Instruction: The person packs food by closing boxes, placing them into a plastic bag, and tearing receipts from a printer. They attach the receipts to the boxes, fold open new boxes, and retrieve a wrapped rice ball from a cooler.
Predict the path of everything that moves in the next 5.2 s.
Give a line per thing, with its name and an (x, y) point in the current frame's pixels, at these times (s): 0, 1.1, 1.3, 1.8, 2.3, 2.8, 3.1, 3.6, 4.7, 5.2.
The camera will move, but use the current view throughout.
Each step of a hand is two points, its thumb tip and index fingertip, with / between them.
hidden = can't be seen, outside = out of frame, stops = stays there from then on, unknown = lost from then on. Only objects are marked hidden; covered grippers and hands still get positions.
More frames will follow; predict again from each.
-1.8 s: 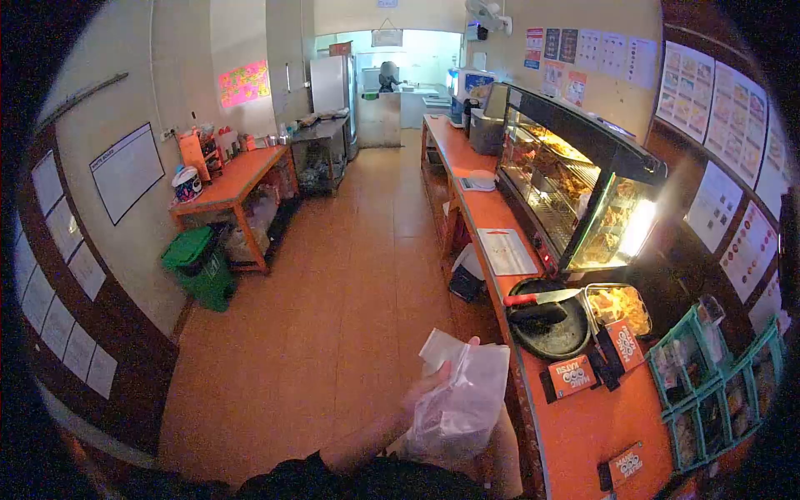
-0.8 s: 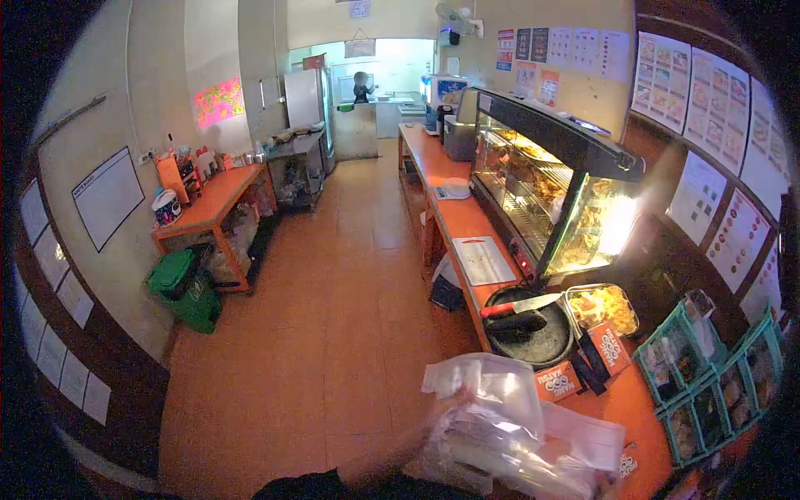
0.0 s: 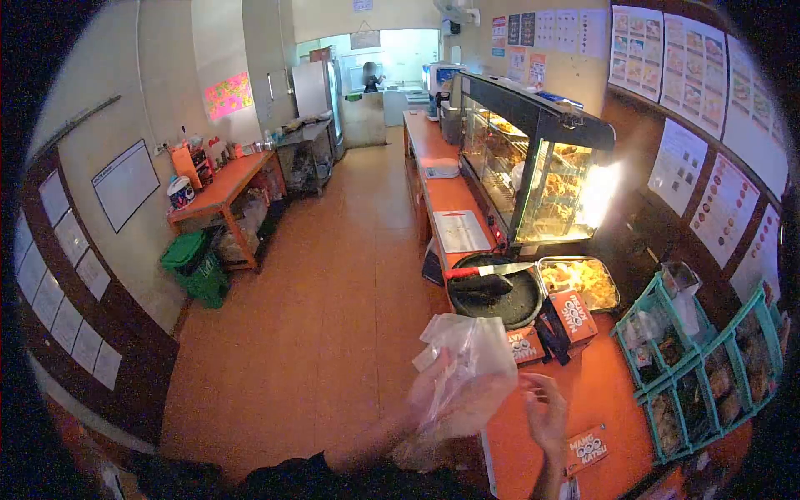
large clear plastic bag: (460, 381) (391, 372) (387, 372) (420, 354) (427, 373) (407, 381) (414, 337) (393, 347) (446, 345) (467, 377)
left hand: (439, 349)/(471, 353) (326, 312)/(336, 316) (351, 329)/(336, 317) (362, 342)/(361, 337) (363, 362)/(362, 356) (410, 353)/(410, 332) (369, 343)/(365, 331) (367, 352)/(365, 333) (394, 337)/(395, 329) (422, 363)/(430, 339)
right hand: (525, 399)/(530, 382) (479, 368)/(479, 367) (433, 364)/(436, 363) (497, 363)/(502, 370) (512, 371)/(519, 382) (426, 343)/(436, 336) (478, 337)/(481, 329) (422, 339)/(452, 306) (501, 375)/(509, 354) (531, 418)/(538, 399)

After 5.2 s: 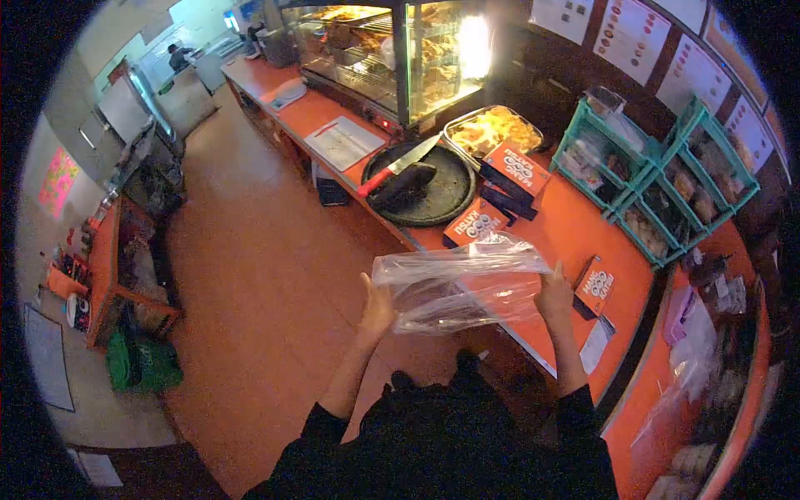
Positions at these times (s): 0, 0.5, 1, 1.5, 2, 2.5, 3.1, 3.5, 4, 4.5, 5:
large clear plastic bag: (460, 287) (508, 300) (517, 293) (520, 307) (533, 317) (543, 312) (540, 314) (534, 317) (529, 302) (613, 287) (613, 287)
white stack of disposable plastic gloves: (612, 129) (612, 129) (612, 129) (612, 129) (612, 129) (612, 129) (612, 129) (619, 133) (637, 130) (528, 222) (527, 262)
left hand: (406, 302)/(395, 273) (463, 317)/(450, 290) (474, 303)/(473, 272) (458, 309)/(461, 279) (487, 290)/(508, 275) (497, 299)/(519, 270) (483, 305)/(496, 284) (486, 302)/(498, 285) (498, 306)/(514, 280) (540, 205)/(551, 204) (542, 243)/(547, 245)
right hand: (544, 289)/(539, 268) (553, 309)/(559, 305) (546, 299)/(551, 288) (544, 325)/(547, 302) (551, 349)/(557, 346) (564, 345)/(578, 332) (573, 332)/(579, 322) (634, 136)/(638, 138) (638, 118)/(646, 122) (563, 201)/(566, 194) (581, 233)/(581, 238)

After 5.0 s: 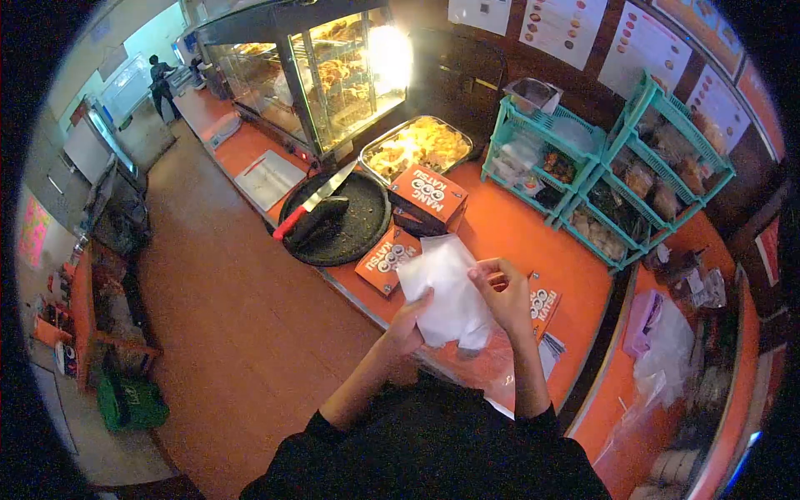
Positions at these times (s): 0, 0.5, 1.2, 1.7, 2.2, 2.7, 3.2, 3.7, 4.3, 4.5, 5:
white stack of disposable plastic gloves: (444, 294) (424, 307) (386, 315) (432, 329) (421, 325) (384, 312) (428, 322) (410, 315) (409, 318) (423, 326) (426, 328)
thin clear plastic glove: hidden (474, 282) (468, 337) hidden hidden hidden hidden hidden hidden hidden hidden
left hand: (430, 289)/(447, 284) (410, 299)/(429, 298) (372, 304)/(389, 305) (426, 320)/(440, 324) (407, 310)/(423, 316) (367, 297)/(386, 300) (413, 311)/(429, 317) (386, 297)/(406, 303) (392, 302)/(411, 310) (409, 311)/(426, 318) (404, 311)/(423, 318)
right hand: (478, 272)/(481, 277) (495, 297)/(494, 297) (461, 350)/(467, 342) (456, 331)/(466, 333) (471, 326)/(467, 327) (466, 345)/(473, 337) (449, 324)/(459, 324) (488, 328)/(488, 330) (456, 341)/(465, 336) (445, 329)/(455, 328) (473, 334)/(472, 336)

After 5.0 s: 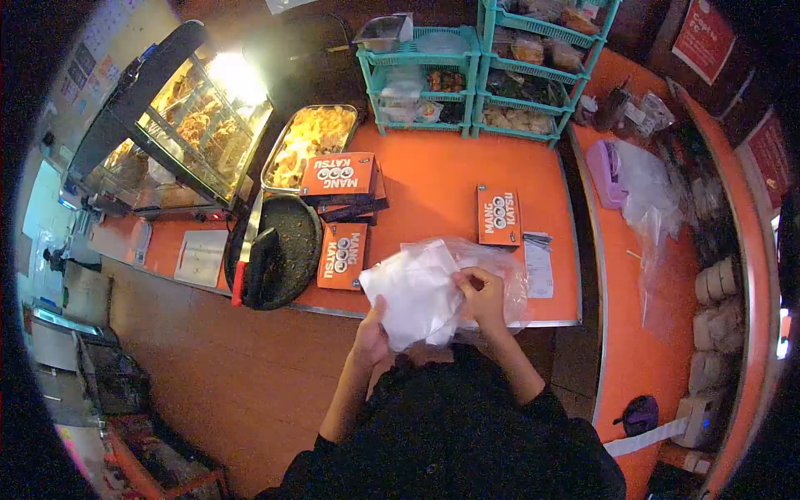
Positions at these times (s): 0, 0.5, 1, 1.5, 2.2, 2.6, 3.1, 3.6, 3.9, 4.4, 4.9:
large clear plastic bag: (485, 281) (485, 281) (485, 281) (485, 281) (485, 281) (485, 281) (485, 281) (485, 281) (485, 281) (456, 280) (435, 282)
orange Mang Katsu food box: (499, 215) (499, 215) (499, 215) (499, 215) (499, 215) (499, 215) (499, 215) (499, 215) (499, 215) (496, 213) (472, 257)
white stack of disposable plastic gloves: (410, 297) (362, 311) (415, 296) (420, 297) (384, 307) (364, 311) (379, 290) (433, 30) (417, 40) (424, 39) (424, 39)
thin clear plastic glove: (438, 269) (458, 269) hidden hidden hidden hidden hidden hidden hidden hidden hidden
thin clear plastic glove: hidden hidden hidden hidden (428, 271) (479, 235) hidden hidden hidden hidden hidden
left hand: (379, 296)/(401, 291) (334, 310)/(354, 301) (384, 292)/(408, 287) (394, 293)/(410, 286) unknown
right hand: (455, 277)/(456, 278) (461, 293)/(464, 283) (437, 282)/(446, 280) (444, 277)/(449, 279) (444, 279)/(445, 278) (494, 244)/(498, 244) (440, 286)/(442, 274) (438, 34)/(446, 33) (423, 45)/(440, 39) (471, 210)/(502, 178) (457, 255)/(478, 202)

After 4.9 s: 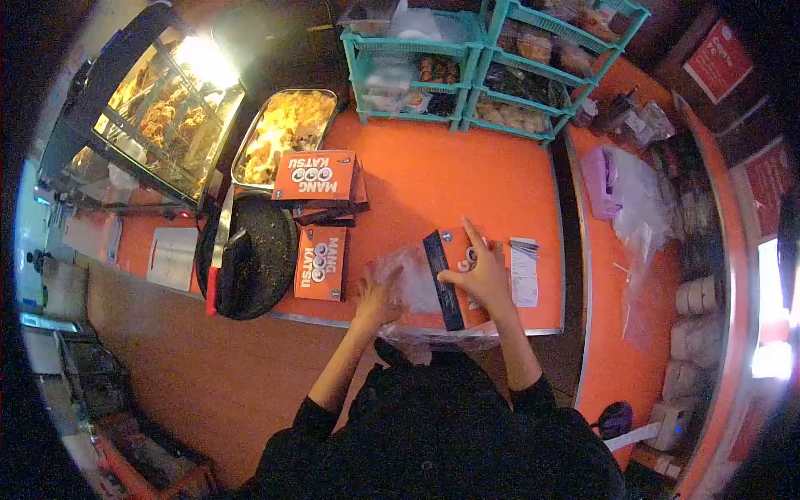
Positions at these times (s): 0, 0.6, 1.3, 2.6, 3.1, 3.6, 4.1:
large clear plastic bag: (419, 294) (443, 291) stops
orange Mang Katsu food box: (460, 275) (484, 206) (495, 226) stops
long white strip of printed labels: (627, 449) (627, 449) (598, 451) outside outside outside outside
left hand: (400, 306)/(406, 269) (430, 316)/(437, 308) (525, 420)/(530, 421) (506, 494)/(500, 488) outside/(504, 497) outside/(507, 499) (510, 494)/(519, 490)
right hand: (445, 275)/(471, 217) (464, 190)/(501, 168) (529, 445)/(533, 446) outside outside outside outside

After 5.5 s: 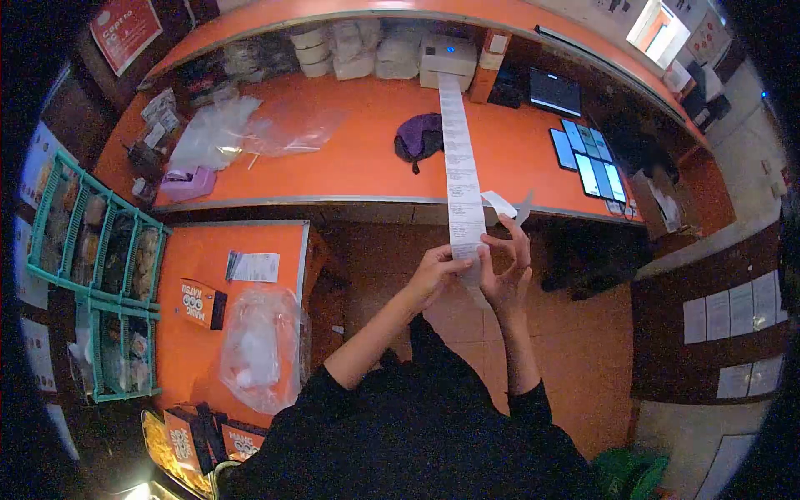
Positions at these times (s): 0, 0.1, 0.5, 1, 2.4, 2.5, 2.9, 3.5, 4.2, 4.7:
orange Mang Katsu food box: (201, 304) (201, 304) (201, 304) (189, 312) (157, 282) (156, 279) (141, 274) (177, 335) (236, 324) (241, 330)
long white strip of printed labels: (460, 172) (460, 173) (459, 178) (345, 170) hidden hidden hidden hidden hidden hidden
small white receipt label: (525, 206) (529, 202) (526, 217) (363, 172) (101, 229) (104, 230) (108, 195) (128, 209) (151, 224) (152, 264)
small white receipt label: (499, 204) (501, 205) (502, 224) (282, 201) (99, 267) (94, 254) (102, 226) (134, 248) (170, 270) (181, 302)
small white receipt label: hidden hidden (470, 264) (297, 303) (131, 278) (127, 274) (131, 279) (184, 325) (242, 312) hidden
left hand: (469, 261)/(474, 248) (469, 260)/(475, 247) (461, 244)/(478, 245) (235, 284)/(215, 291) (157, 284)/(143, 280) (157, 286)/(143, 281) (148, 286)/(125, 274) (204, 324)/(169, 325) (260, 309)/(232, 317) (259, 383)/(243, 399)
right hand: (485, 248)/(511, 226) (486, 246)/(515, 221) (492, 255)/(519, 236) (310, 280)/(349, 196) (132, 274)/(101, 235) (132, 271)/(99, 235) (127, 274)/(113, 209) (152, 240)/(144, 188) (181, 267)/(161, 229) (187, 294)/(160, 268)

